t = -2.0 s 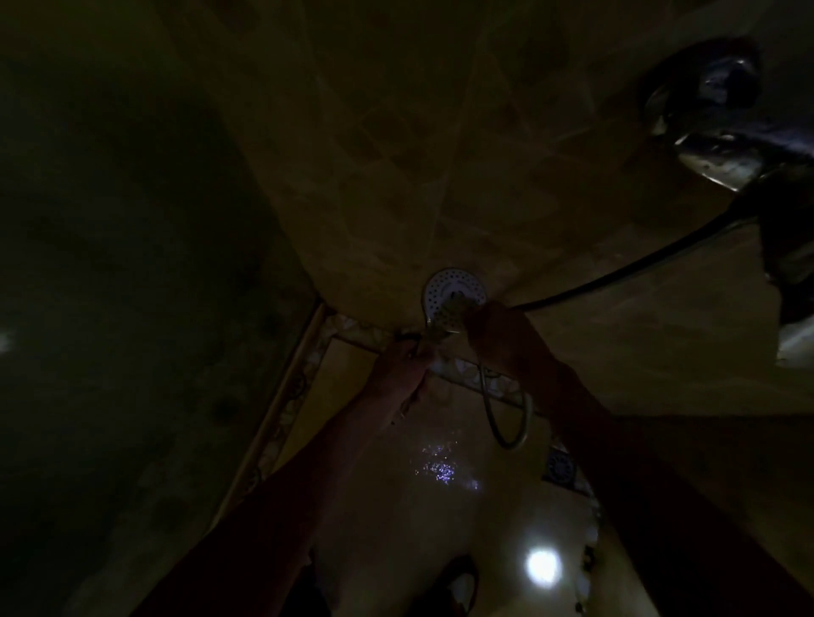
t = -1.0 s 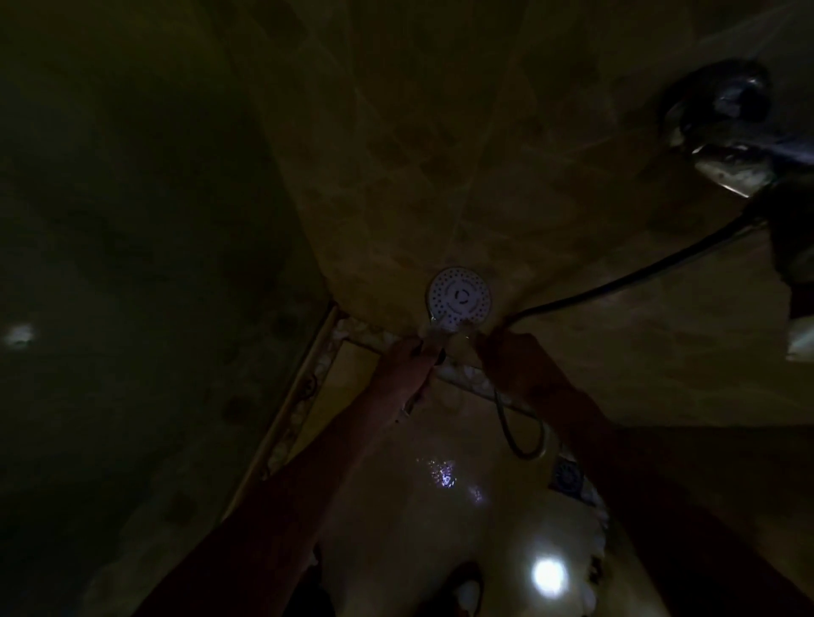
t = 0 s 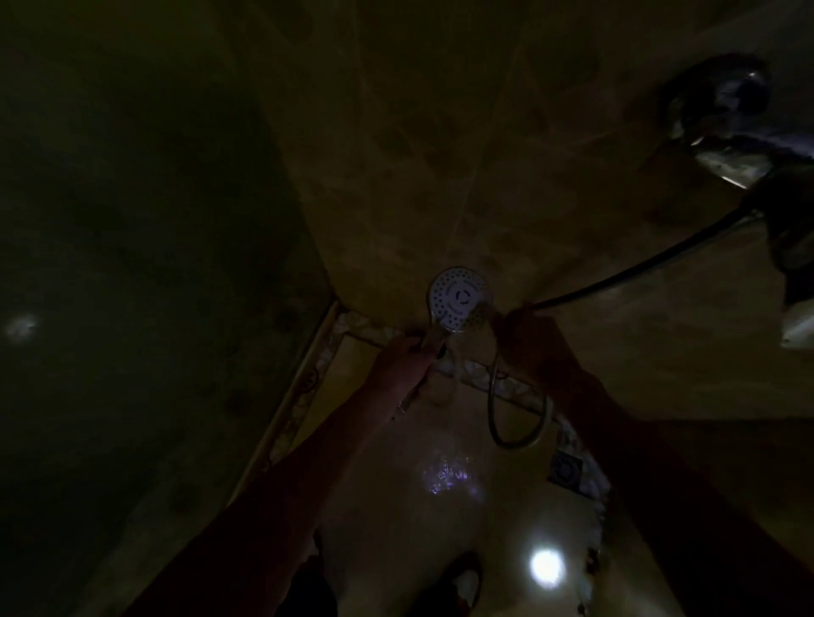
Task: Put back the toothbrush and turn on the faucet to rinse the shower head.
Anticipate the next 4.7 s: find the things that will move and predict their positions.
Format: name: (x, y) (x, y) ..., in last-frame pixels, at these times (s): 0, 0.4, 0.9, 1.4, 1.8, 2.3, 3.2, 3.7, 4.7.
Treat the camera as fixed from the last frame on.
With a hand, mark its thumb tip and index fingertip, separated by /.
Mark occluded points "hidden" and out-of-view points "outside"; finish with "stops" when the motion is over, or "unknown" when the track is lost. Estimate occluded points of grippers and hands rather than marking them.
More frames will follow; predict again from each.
chrome handheld shower head: (440, 329) (439, 334) (438, 335) (436, 336) (438, 334) (444, 336) (445, 343) (452, 348) (465, 356)
flexible metal shower hose: (491, 405) (488, 405) (491, 408) (496, 405) (497, 409) (493, 413) (497, 420) (504, 423) (508, 432)
left hand: (437, 346)/(435, 367) (443, 349)/(438, 369) (436, 349)/(435, 367) (436, 345)/(434, 373) (434, 350)/(433, 369) (445, 352)/(440, 370) (438, 362)/(440, 379) (453, 359)/(452, 380) (469, 361)/(461, 389)
right hand: (501, 346)/(509, 338) (489, 310)/(495, 309) (484, 318)/(483, 316) (467, 330)/(485, 326) (482, 343)/(487, 332) (492, 342)/(495, 326) (520, 330)/(525, 328) (522, 339)/(525, 323) (538, 341)/(537, 332)

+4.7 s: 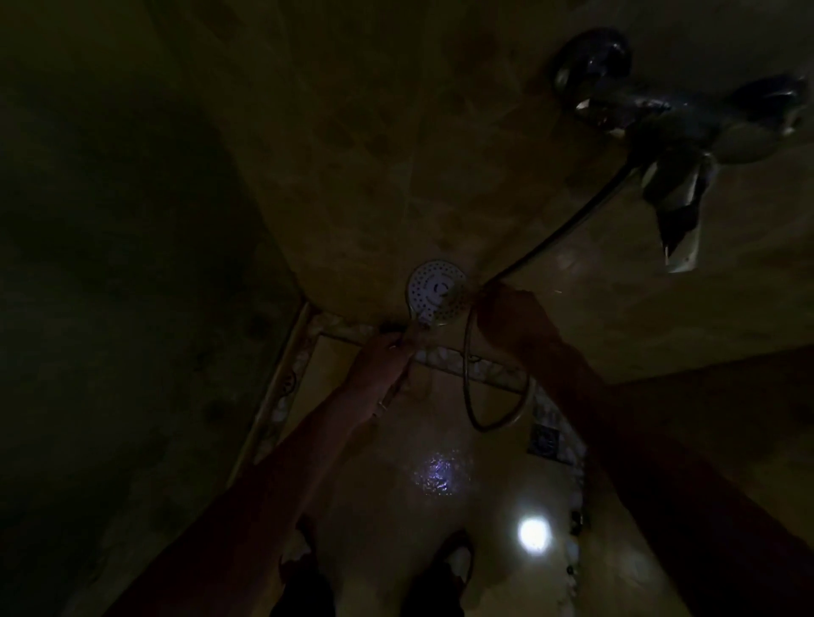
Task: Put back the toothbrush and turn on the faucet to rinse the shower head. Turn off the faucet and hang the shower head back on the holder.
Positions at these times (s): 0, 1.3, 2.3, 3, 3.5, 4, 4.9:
chrome handheld shower head: (420, 324) (428, 334) (425, 335) (449, 307) (465, 281) (609, 29) hidden
flexible metal shower hose: (467, 392) (485, 410) (476, 426) (521, 429) (618, 424) outside hidden
chrome faucet lever: (679, 229) (679, 229) (679, 229) (693, 208) outside outside hidden
left hand: (424, 328)/(419, 356) (426, 348)/(430, 367) (429, 349)/(428, 369) (440, 323)/(444, 358) (460, 302)/(457, 358) (562, 168)/(610, 224) unknown
right hand: (485, 304)/(485, 298) (469, 326)/(472, 325) (474, 342)/(475, 330) (612, 251)/(632, 276) (658, 242)/(662, 264) outside unknown

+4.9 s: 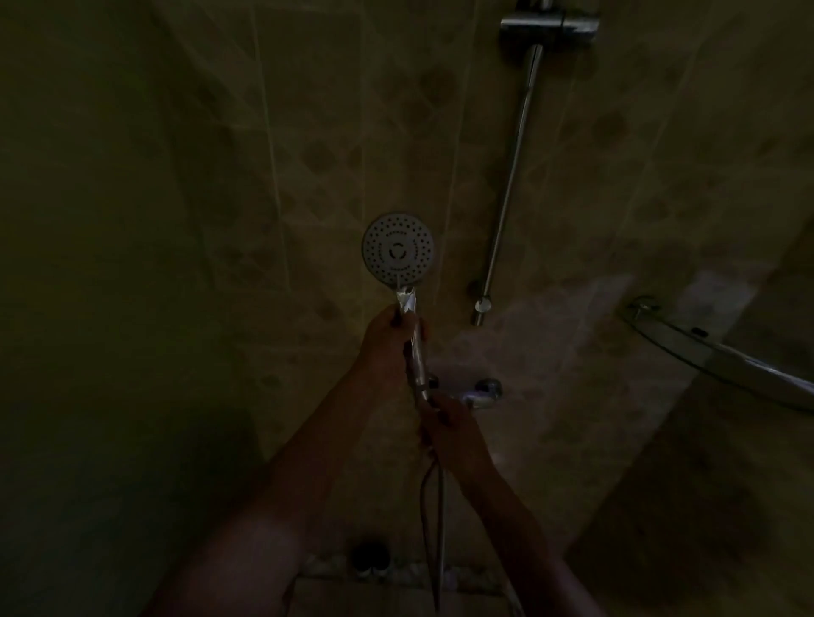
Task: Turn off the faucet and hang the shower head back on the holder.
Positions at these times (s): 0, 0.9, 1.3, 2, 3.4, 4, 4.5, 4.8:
chrome handheld shower head: (404, 295) (403, 278) (405, 281) (412, 277) (433, 281) (445, 270) (447, 277) (464, 277)
flexible metal shower hose: (438, 588) (435, 548) (444, 544) (431, 548) (437, 546) (443, 536) (446, 541) (450, 541)
left hand: (414, 315)/(426, 325) (416, 299)/(427, 297) (412, 300)/(415, 290) (414, 301)/(425, 304) (430, 307)/(443, 309) (434, 307)/(450, 308) (459, 312)/(463, 308) (450, 304)/(466, 310)
right hand: (421, 403)/(415, 408) (434, 384)/(425, 403) (437, 381)/(428, 392) (432, 383)/(418, 393) (437, 392)/(421, 398) (437, 385)/(425, 398) (453, 386)/(438, 395) (461, 381)/(443, 389)

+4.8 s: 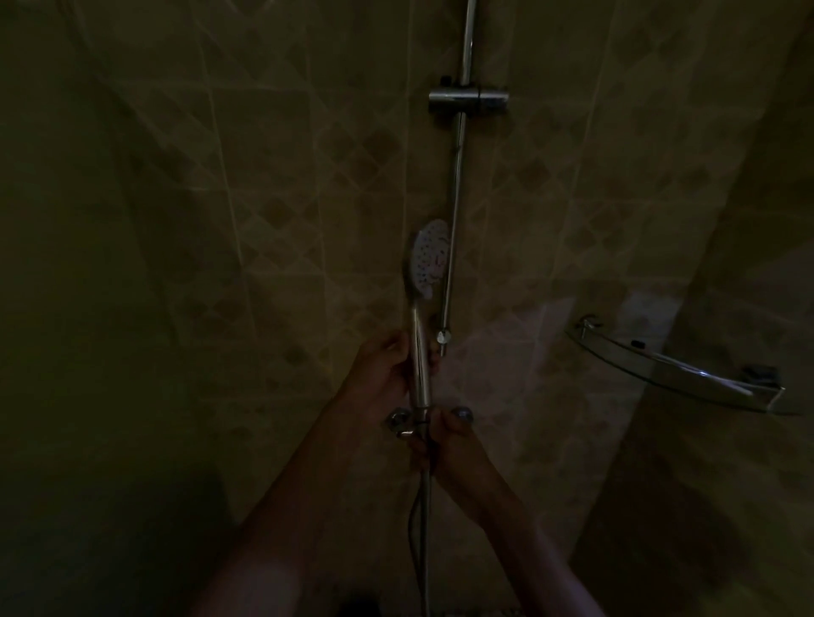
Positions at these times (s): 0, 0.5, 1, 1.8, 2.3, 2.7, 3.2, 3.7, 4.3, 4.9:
chrome handheld shower head: (417, 313) (417, 303) (401, 314) (410, 309) (408, 316) (414, 323) (430, 331) (438, 333) (494, 383) (508, 444)
flexible metal shower hose: (425, 572) (428, 560) (430, 560) (438, 555) (437, 555) (452, 558) (471, 564) (491, 567) (545, 607) (573, 615)
left hand: (407, 339)/(422, 343) (414, 326)/(427, 331) (419, 336)/(420, 333) (432, 330)/(440, 338) (403, 316)/(425, 330) (419, 335)/(425, 334) (430, 341)/(443, 344) (444, 341)/(457, 341) (500, 375)/(501, 379) (509, 444)/(515, 444)
right hand: (424, 411)/(407, 420) (433, 403)/(415, 418) (428, 408)/(416, 421) (438, 405)/(425, 416) (432, 407)/(425, 423) (443, 414)/(435, 427) (452, 417)/(449, 436) (478, 426)/(468, 445) (525, 467)/(516, 491) (517, 471)/(506, 491)

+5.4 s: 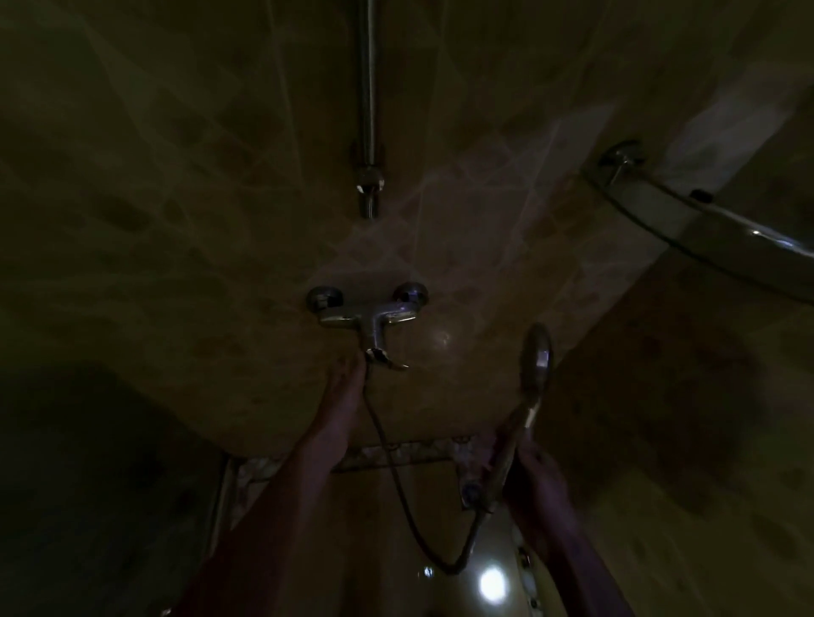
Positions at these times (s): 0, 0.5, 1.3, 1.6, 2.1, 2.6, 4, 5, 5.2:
chrome handheld shower head: (532, 407) (528, 435) (535, 457) (546, 455) (532, 440) (531, 434) (543, 435) (548, 438) (548, 441)
flexible metal shower hose: (444, 567) (434, 565) (419, 580) (416, 581) (424, 566) (426, 567) (417, 571) (409, 574) (408, 576)
left hand: (364, 350)/(363, 363) (394, 338)/(393, 339) (378, 334)/(395, 360) (380, 324)/(394, 348) (384, 320)/(393, 345) (382, 319)/(390, 351) (386, 321)/(385, 350) (387, 332)/(379, 344) (384, 322)/(386, 347)
right hand: (515, 433)/(484, 445) (526, 440)/(491, 454) (528, 470)/(506, 473) (538, 471)/(516, 473) (524, 457)/(508, 466) (525, 447)/(508, 460) (533, 447)/(514, 453) (540, 452)/(514, 464) (542, 451)/(516, 458)

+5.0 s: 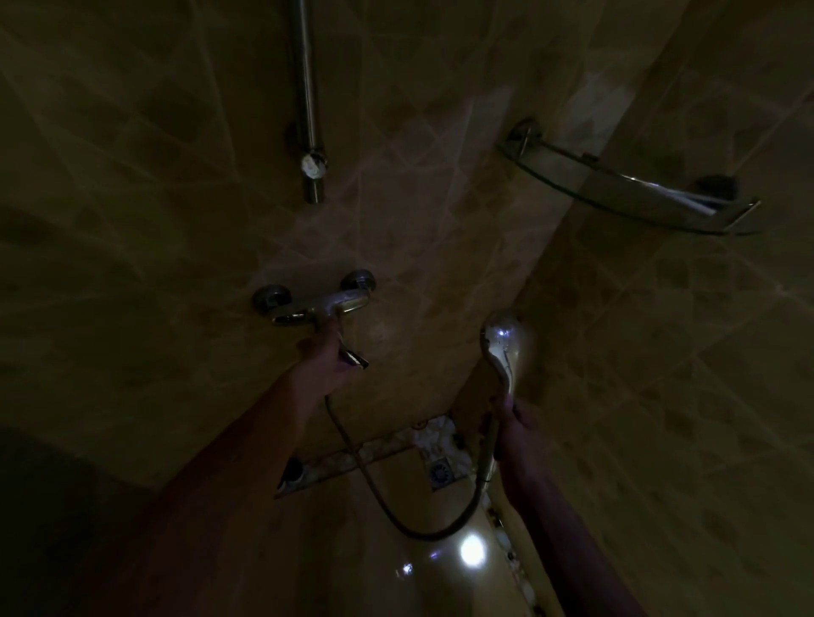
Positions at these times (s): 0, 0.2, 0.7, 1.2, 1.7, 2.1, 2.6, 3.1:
chrome handheld shower head: (507, 380) (508, 383) (507, 382) (506, 382) (494, 376) (485, 377) stops
left hand: (343, 320)/(335, 335) (339, 311)/(342, 337) (338, 308)/(338, 337) (337, 308)/(335, 339) (340, 308)/(344, 338) (341, 312)/(338, 339) (339, 312)/(342, 335) (340, 314)/(353, 340)
right hand: (503, 394)/(483, 410) (504, 392)/(484, 405) (501, 394)/(483, 406) (502, 393)/(483, 413) (486, 387)/(467, 406) (480, 389)/(461, 406) (474, 386)/(458, 404) (478, 392)/(461, 405)

